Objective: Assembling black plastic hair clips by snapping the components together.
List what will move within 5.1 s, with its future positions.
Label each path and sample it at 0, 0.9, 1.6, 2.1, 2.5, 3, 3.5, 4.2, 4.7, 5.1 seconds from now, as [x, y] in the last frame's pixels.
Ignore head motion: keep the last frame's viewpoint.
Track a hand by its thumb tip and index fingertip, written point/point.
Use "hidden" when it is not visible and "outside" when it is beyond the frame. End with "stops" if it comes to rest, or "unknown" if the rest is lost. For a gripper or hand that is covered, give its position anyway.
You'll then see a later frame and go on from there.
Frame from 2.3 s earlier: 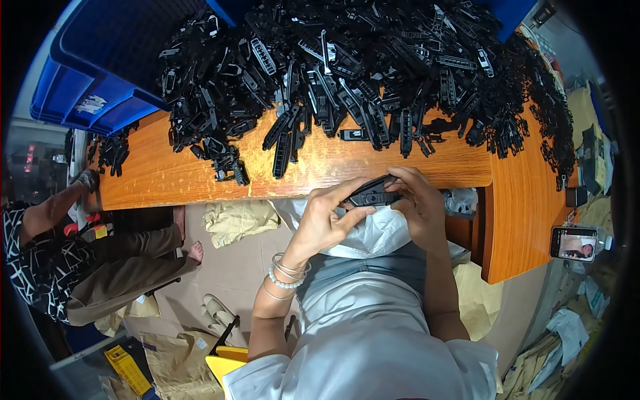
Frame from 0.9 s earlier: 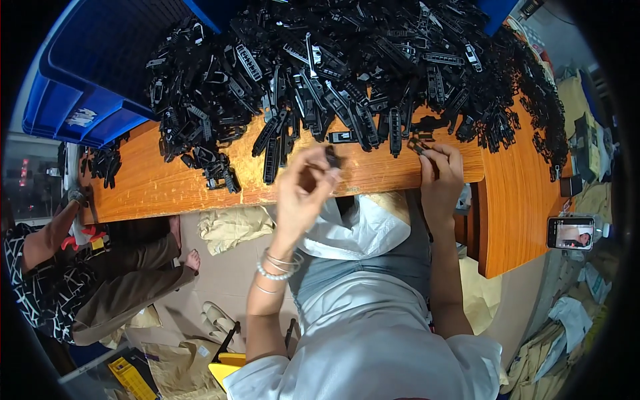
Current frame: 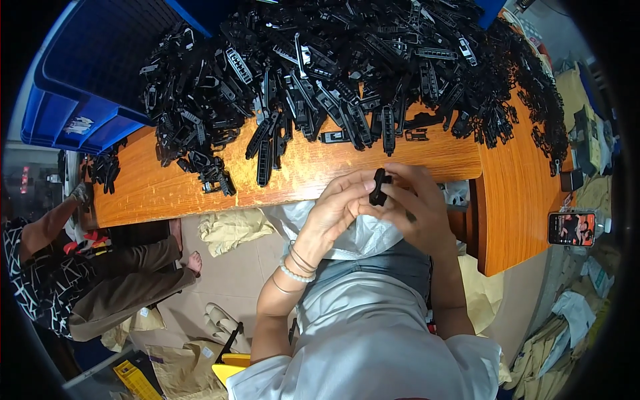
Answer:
black rectangular clip frame: [379, 187] [415, 165] [393, 174] hidden hidden hidden hidden hidden hidden hidden
small black clip insert: [382, 186] [421, 163] hidden hidden hidden hidden hidden hidden hidden hidden
smooth black clip cover: hidden [383, 107] [383, 173] [379, 177] [389, 177] [374, 189] [369, 201] hidden hidden hidden
black toothed clip arm: hidden hidden hidden hidden [345, 119] [361, 176] [368, 196] hidden hidden hidden
black rectangular clip frame: [226, 184] [226, 184] [226, 184] [226, 184] [226, 184] [226, 184] [226, 184] [233, 178] [336, 185] [352, 198]
small black clip insert: [416, 135] [416, 135] [416, 135] [416, 135] [416, 135] [416, 135] [416, 135] [416, 135] [387, 172] [358, 197]
left hand: [369, 182]/[383, 180] [376, 125]/[369, 124] [381, 181]/[380, 181] [389, 185]/[387, 187] [355, 123]/[336, 125] [370, 197]/[369, 172] [369, 214]/[365, 185] [236, 184]/[230, 194] [336, 198]/[328, 176] [357, 211]/[352, 186]
right hand: [394, 202]/[388, 190] [433, 171]/[430, 162] [412, 175]/[409, 173] [397, 189]/[398, 177] [407, 182]/[404, 172] [387, 197]/[391, 179] [388, 199]/[384, 177] [392, 187]/[387, 179] [404, 178]/[405, 171] [371, 204]/[367, 196]

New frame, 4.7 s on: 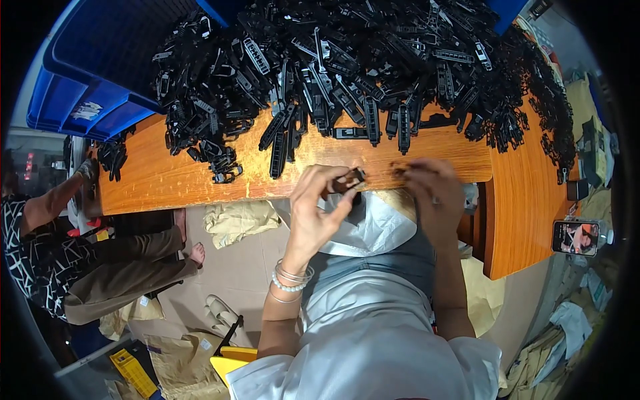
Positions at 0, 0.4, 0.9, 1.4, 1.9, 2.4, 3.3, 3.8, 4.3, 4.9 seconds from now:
black rectangular clip frame: [350, 180] [365, 194] [431, 174] [430, 163] [432, 152] [416, 161] hidden hidden hidden hidden
small black clip insert: [401, 170] [371, 193] [437, 176] [434, 165] [437, 154] hidden hidden hidden hidden hidden
smooth black clip cover: hidden hidden hidden hidden [378, 117] [403, 160] [400, 182] [440, 180] [402, 197] [374, 208]
black toothed clip arm: hidden hidden hidden hidden [405, 154] [405, 154] [405, 154] [409, 160] [401, 184] [368, 205]
left hand: [349, 193]/[342, 171] [369, 207]/[366, 182] [420, 126]/[420, 114] [413, 86]/[407, 87] [383, 122]/[381, 123] [394, 167]/[398, 162] [408, 190]/[408, 189] [390, 165]/[405, 145] [397, 208]/[401, 177] [371, 221]/[379, 203]
right hand: [417, 176]/[419, 169] [384, 200]/[381, 192] [442, 177]/[432, 174] [439, 172]/[437, 167] [441, 159]/[440, 156] [440, 161]/[429, 161] [418, 194]/[421, 184] [455, 187]/[451, 175] [418, 201]/[419, 186] [393, 211]/[388, 193]

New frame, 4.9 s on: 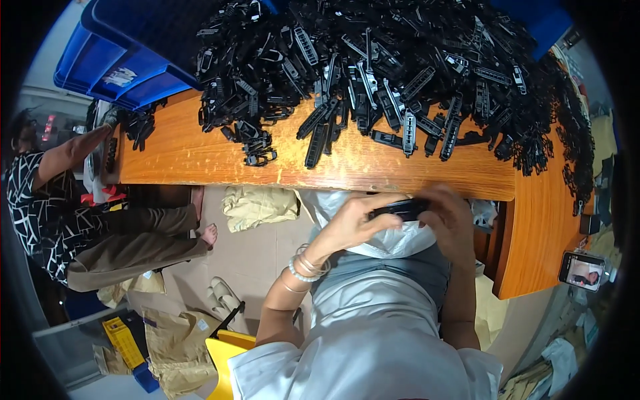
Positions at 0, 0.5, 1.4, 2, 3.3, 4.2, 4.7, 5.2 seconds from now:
black rectangular clip frame: hidden hidden [328, 145] [417, 186] [456, 183] [453, 170] [448, 175] hidden
small black clip insert: hidden hidden [490, 160] [441, 186] [462, 186] [459, 171] hidden hidden
smooth black clip cover: hidden hidden hidden hidden hidden [438, 163] [440, 173] [420, 194]
black rectangular clip frame: hidden [284, 144] [291, 140] [297, 138] stops
left hand: [398, 223]/[407, 206] [281, 154]/[274, 143] [335, 150]/[322, 133] [415, 199]/[416, 174] [463, 59]/[464, 55] [423, 165]/[429, 159] [422, 177]/[429, 174] [432, 201]/[431, 203]
right hand: [421, 216]/[417, 198] [419, 210]/[411, 201] [493, 161]/[497, 161] [448, 195]/[451, 187] [464, 196]/[464, 187] [471, 177]/[462, 171] [463, 180]/[454, 179] [440, 200]/[439, 186]

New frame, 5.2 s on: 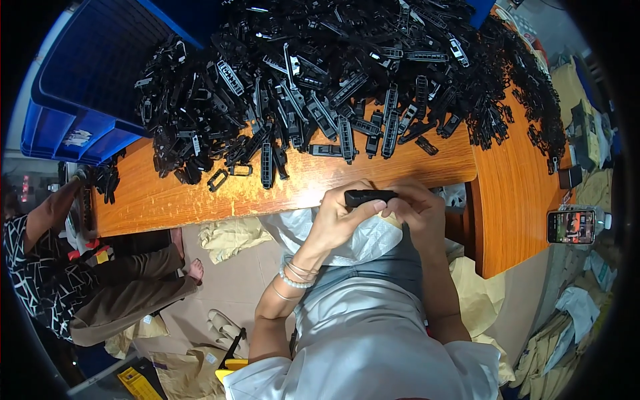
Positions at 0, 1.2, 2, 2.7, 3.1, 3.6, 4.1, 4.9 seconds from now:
black toothed clip arm: hidden [373, 181] [360, 198] hidden hidden hidden hidden hidden
black rectangular clip frame: hidden hidden hidden hidden [308, 183] [358, 188] [371, 194] [424, 170]
small black clip insert: [427, 146] [427, 146] [427, 146] [427, 146] [424, 142] [423, 139] [378, 192] [431, 170]
left hand: [382, 203]/[382, 205] [344, 203]/[362, 175] [355, 218]/[350, 189] [238, 182]/[236, 175] [314, 195]/[306, 173] [365, 202]/[362, 179] [379, 204]/[378, 181] [412, 116]/[398, 114]
right hand: [393, 199]/[389, 185] [393, 194]/[392, 185] [382, 204]/[377, 179] [419, 169]/[418, 159] [439, 148]/[439, 140] [428, 144]/[428, 137] [384, 203]/[381, 194] [434, 180]/[431, 173]

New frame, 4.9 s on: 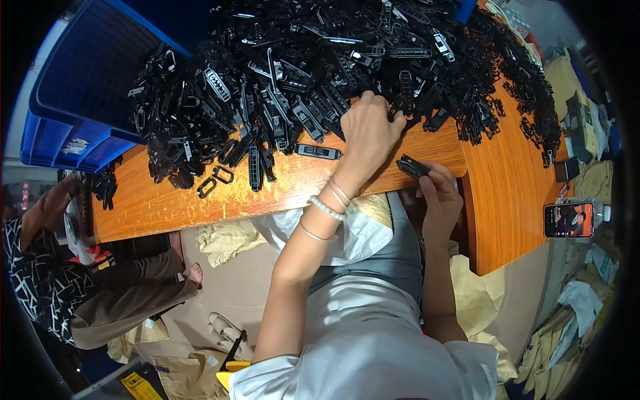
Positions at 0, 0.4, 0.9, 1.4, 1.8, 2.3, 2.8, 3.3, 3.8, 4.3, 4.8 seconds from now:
black rectangular clip frame: [412, 167] [410, 163] [381, 169] hidden hidden hidden hidden hidden hidden hidden hidden
small black clip insert: [418, 167] [416, 163] [386, 167] hidden hidden hidden hidden hidden hidden hidden hidden
smooth black clip cover: hidden [367, 139] [373, 168] [367, 189] [371, 188] [352, 200] [345, 209] hidden hidden hidden hidden
black toothed clip arm: [318, 152] [318, 152] [318, 152] [318, 152] [317, 162] [338, 190] [333, 205] hidden hidden hidden hidden
left hand: [398, 113]/[383, 113] [372, 133]/[366, 123] [358, 158]/[374, 165] [355, 184]/[357, 188] [324, 161]/[317, 158] [346, 210]/[343, 185] [340, 223]/[342, 198] [221, 187]/[223, 176] [248, 179]/[246, 167] [437, 189]/[447, 180] [431, 182]/[439, 177]
right hand: [422, 178]/[420, 171] [421, 172]/[416, 166] [392, 180]/[392, 176] [380, 192]/[378, 181] [389, 190]/[384, 180] [368, 205]/[369, 188] [365, 205]/[358, 186] [384, 185]/[376, 180] [501, 110]/[505, 107] [477, 73]/[474, 68] [451, 72]/[456, 72]

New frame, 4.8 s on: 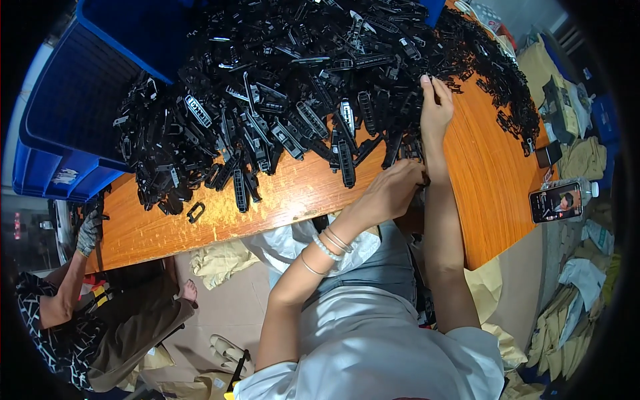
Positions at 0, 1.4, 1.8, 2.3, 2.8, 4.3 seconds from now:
black rectangular clip frame: hidden [379, 186] [368, 205] [333, 225] [314, 231] [366, 211]
small black clip insert: hidden [422, 162] [387, 202] [342, 217] [321, 225] [373, 210]
left hand: [413, 187]/[419, 181] [382, 194]/[377, 177] [376, 215]/[376, 189] [327, 210]/[347, 200] [304, 216]/[328, 208] [337, 87]/[338, 78]
right hand: [424, 77]/[430, 76] [428, 175]/[431, 169] [399, 209]/[397, 202] [367, 218]/[360, 214] [340, 227]/[328, 216] [382, 217]/[380, 210]

